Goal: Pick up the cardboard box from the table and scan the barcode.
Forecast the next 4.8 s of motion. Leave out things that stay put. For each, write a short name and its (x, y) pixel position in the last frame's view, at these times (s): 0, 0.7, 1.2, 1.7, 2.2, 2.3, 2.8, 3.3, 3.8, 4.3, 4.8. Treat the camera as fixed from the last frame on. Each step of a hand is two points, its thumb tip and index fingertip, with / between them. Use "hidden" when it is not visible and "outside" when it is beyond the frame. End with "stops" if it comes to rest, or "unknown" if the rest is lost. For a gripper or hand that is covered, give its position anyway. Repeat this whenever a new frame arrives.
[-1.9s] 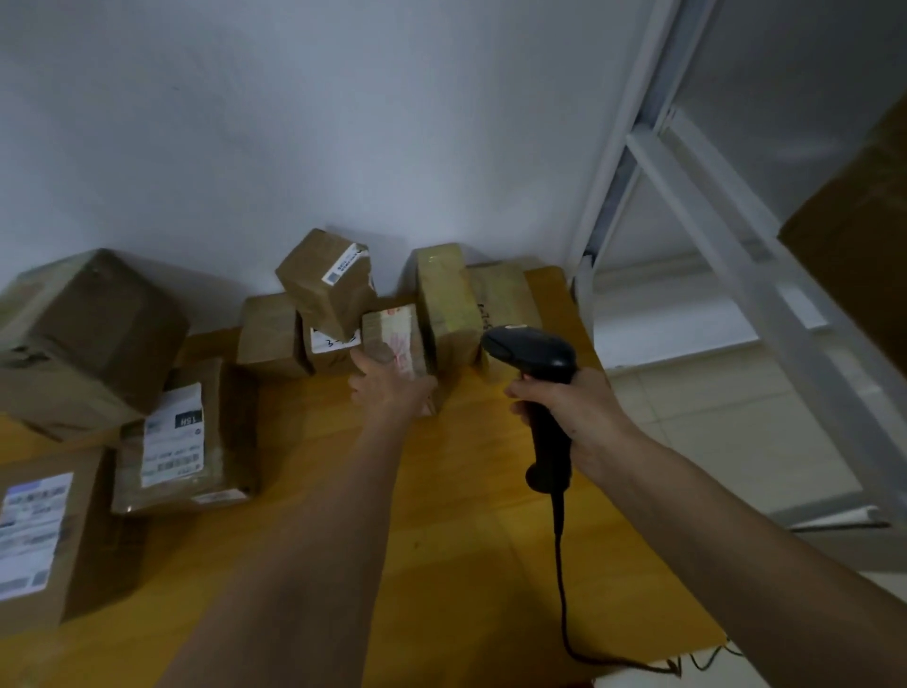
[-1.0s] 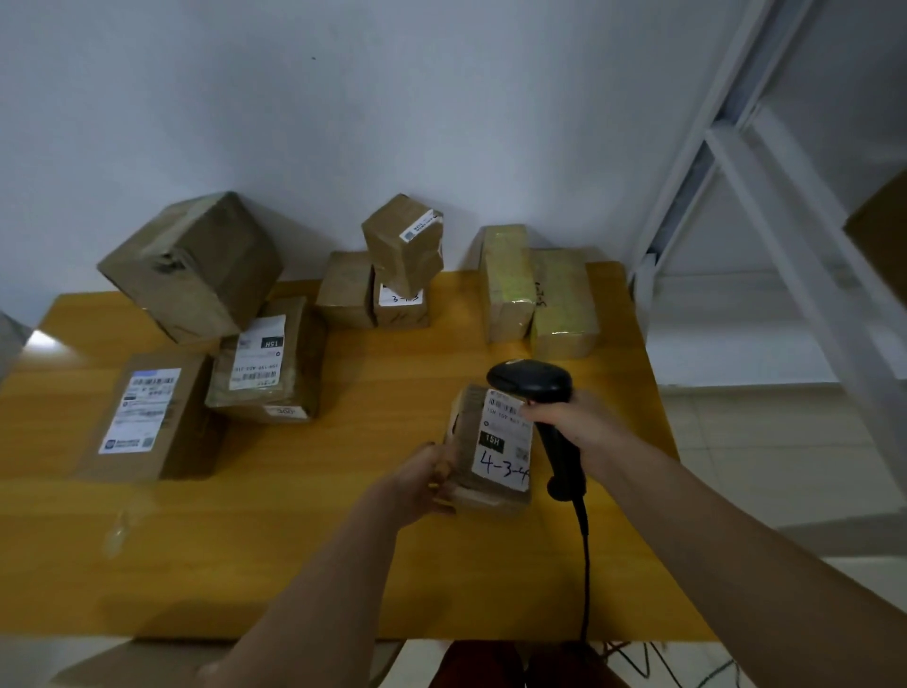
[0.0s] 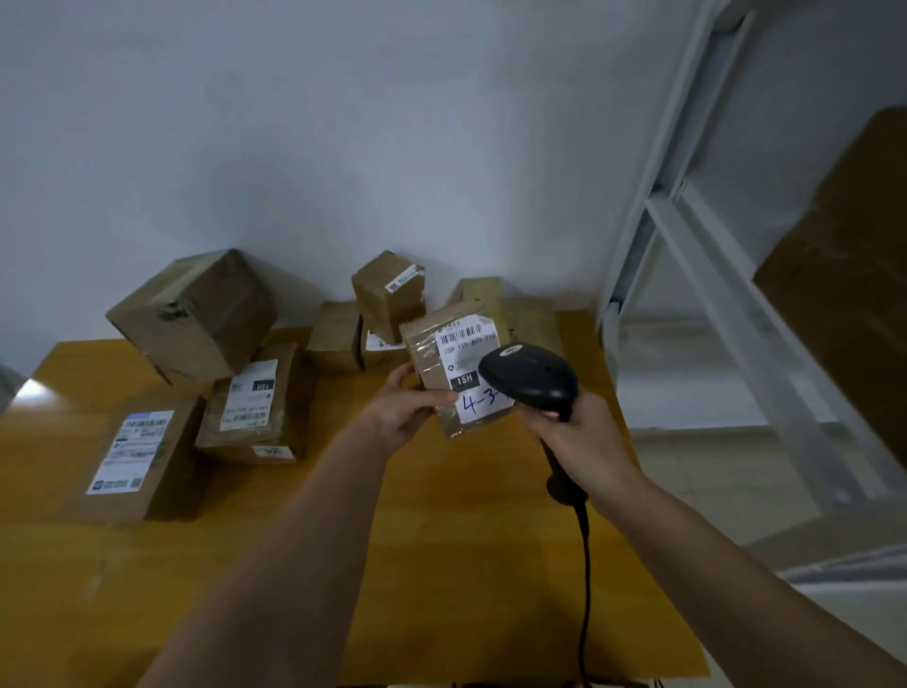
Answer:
black barcode scanner: (543, 404) (547, 382) (616, 428) outside hidden hidden hidden hidden hidden hidden hidden
cardboard box marked 4-3-4: (458, 367) (452, 339) (517, 398) outside outside outside hidden hidden hidden hidden hidden
left hand: (458, 405)/(428, 367) (453, 382)/(424, 340) (507, 429)/(483, 372) outside/(706, 604) outside outside unknown
right hand: (515, 414)/(516, 408) (516, 391)/(508, 374) (579, 427)/(579, 417) outside unknown

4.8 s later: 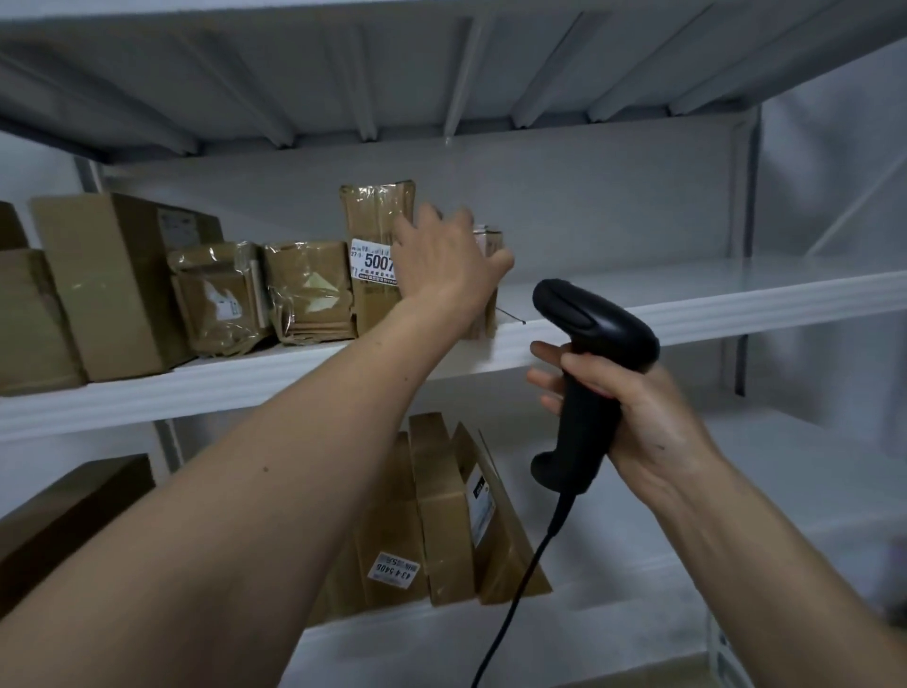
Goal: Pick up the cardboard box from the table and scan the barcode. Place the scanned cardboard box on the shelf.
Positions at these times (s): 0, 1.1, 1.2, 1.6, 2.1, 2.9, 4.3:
black barcode scanner: (592, 369) (484, 472) (447, 524) outside outside outside outside
cardboard box marked 4-3-4: (479, 281) (452, 284) (452, 284) hidden hidden hidden hidden
left hand: (508, 241)/(463, 219) (409, 417)/(403, 379) (364, 491)/(360, 463) outside outside outside outside
right hand: (561, 363)/(562, 327) (459, 470)/(453, 451) (418, 525)/(415, 500) outside outside outside outside

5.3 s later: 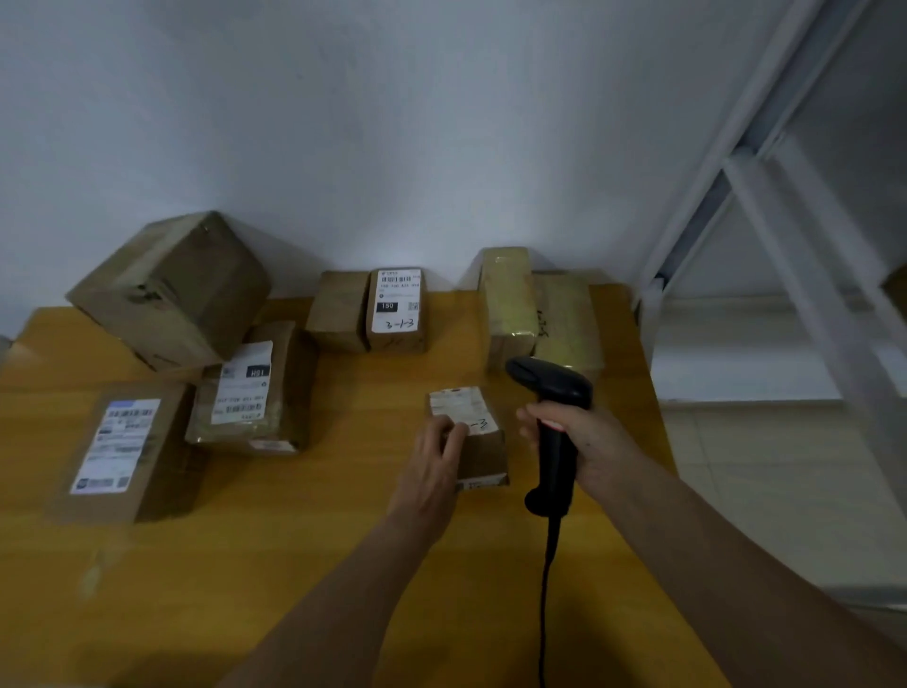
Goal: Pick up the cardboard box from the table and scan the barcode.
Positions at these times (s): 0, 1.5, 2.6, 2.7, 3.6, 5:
black barcode scanner: (556, 421) (568, 447) (660, 490) (682, 501) outside hidden
small cardboard box marked 2-2-3: (466, 436) (490, 438) (489, 358) (504, 372) (694, 667) outside
left hand: (458, 486)/(465, 425) (503, 485)/(475, 447) (523, 423)/(484, 376) (538, 441)/(500, 389) outside/(661, 643) unknown
right hand: (521, 412)/(522, 411) (530, 444)/(533, 438) (599, 485)/(614, 473) (622, 501)/(634, 485) outside unknown

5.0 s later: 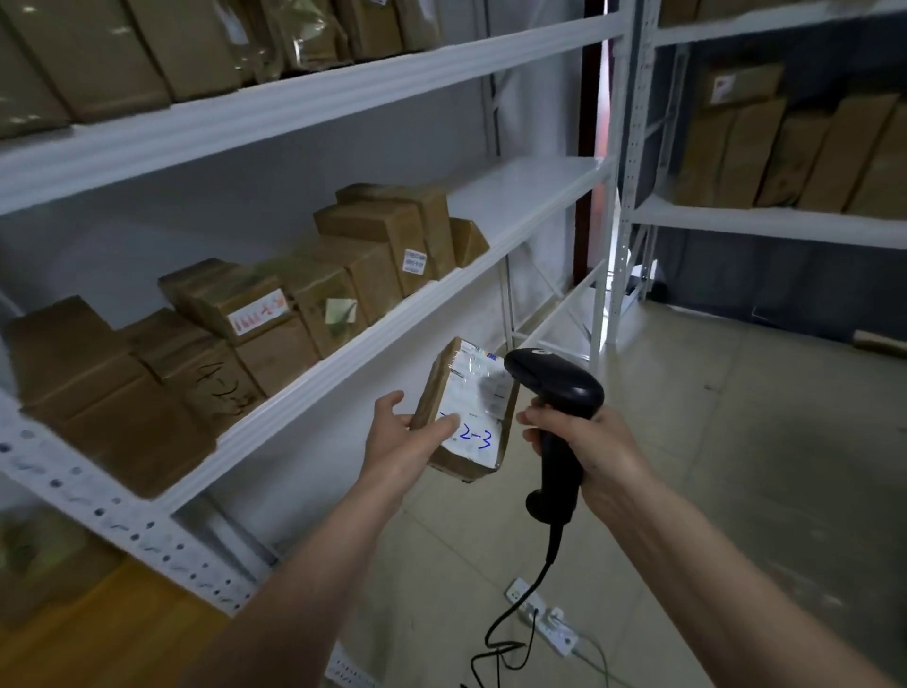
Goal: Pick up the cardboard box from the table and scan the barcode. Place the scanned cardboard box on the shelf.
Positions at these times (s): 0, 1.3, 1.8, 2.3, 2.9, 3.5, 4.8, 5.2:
black barcode scanner: (558, 418) (546, 26) outside (515, 5) (516, 36) (455, 254) outside outside
small cardboard box marked 2-2-3: (466, 409) (459, 44) outside (424, 37) (412, 31) (412, 31) hidden hidden
left hand: (458, 417)/(404, 390) (478, 23)/outside outside (474, 19)/outside outside (406, 293)/(398, 289) outside outside
right hand: (523, 419)/(529, 409) (524, 15)/(519, 6) outside outside (504, 21)/(491, 25) (442, 263)/(434, 257) outside outside

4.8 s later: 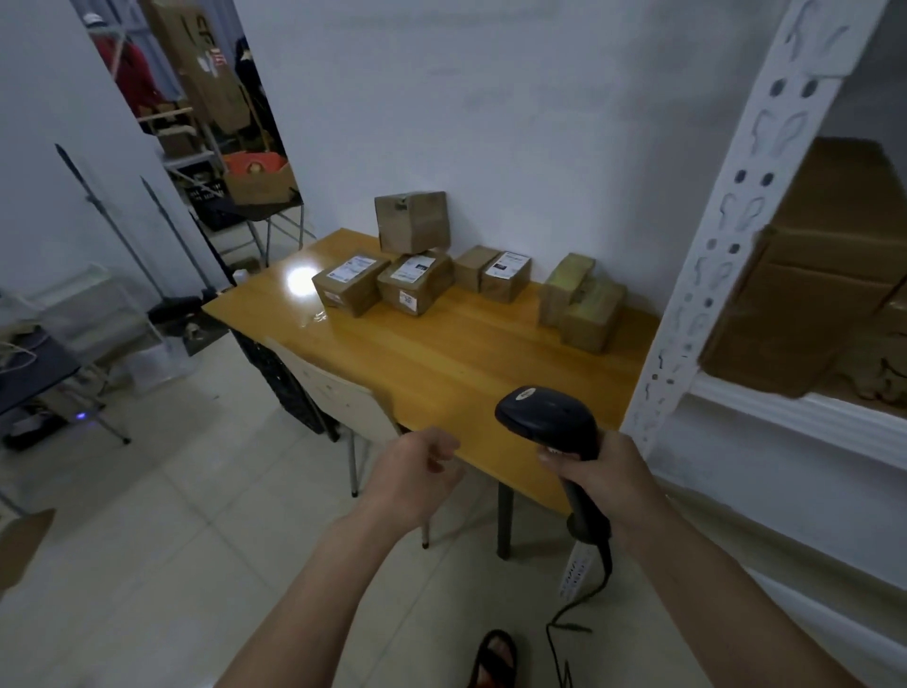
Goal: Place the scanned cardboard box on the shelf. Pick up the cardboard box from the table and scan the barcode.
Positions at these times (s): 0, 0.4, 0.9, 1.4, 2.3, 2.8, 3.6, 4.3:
black barcode scanner: (564, 448) (542, 350) (561, 302) (576, 272) (566, 304) (537, 311) (543, 283) (550, 278)
yellow-taped cardboard box: (565, 288) (565, 288) (565, 288) (565, 288) (543, 296) (509, 318) (514, 246) (524, 245)
left hand: (463, 458)/(456, 448) (490, 350)/(484, 341) (517, 316)/(513, 305) (554, 288)/(549, 270) (535, 297)/(518, 293) (481, 312)/(487, 320) (491, 265)/(498, 259) (501, 263)/(505, 254)
right hand: (536, 456)/(549, 459) (519, 346)/(525, 338) (541, 294)/(544, 297) (563, 266)/(565, 271) (553, 296)/(559, 300) (522, 306)/(526, 308) (529, 278)/(529, 284) (537, 277)/(536, 273)

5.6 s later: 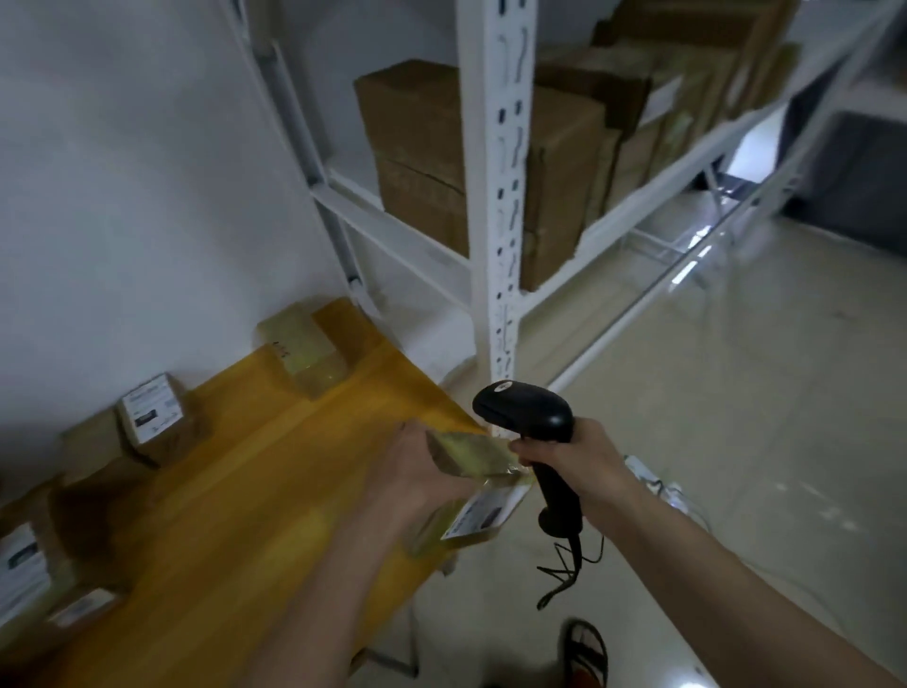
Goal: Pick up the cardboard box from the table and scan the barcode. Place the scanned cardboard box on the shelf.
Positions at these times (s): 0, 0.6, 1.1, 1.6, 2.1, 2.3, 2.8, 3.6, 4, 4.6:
black barcode scanner: (541, 443) outside outside outside outside outside outside outside (850, 3) (875, 2)
yellow-taped cardboard box: (472, 489) (825, 424) outside outside outside outside outside outside (807, 1) outside
left hand: (484, 480)/(441, 437) (825, 454)/(765, 372) outside outside outside/(878, 123) outside/(858, 93) outside/(879, 9) (854, 30)/outside (811, 8)/outside (828, 26)/(824, 2)
right hand: (517, 452)/(522, 449) (889, 449)/(900, 443) outside outside outside outside outside outside (841, 2)/(835, 0) (870, 0)/(856, 2)

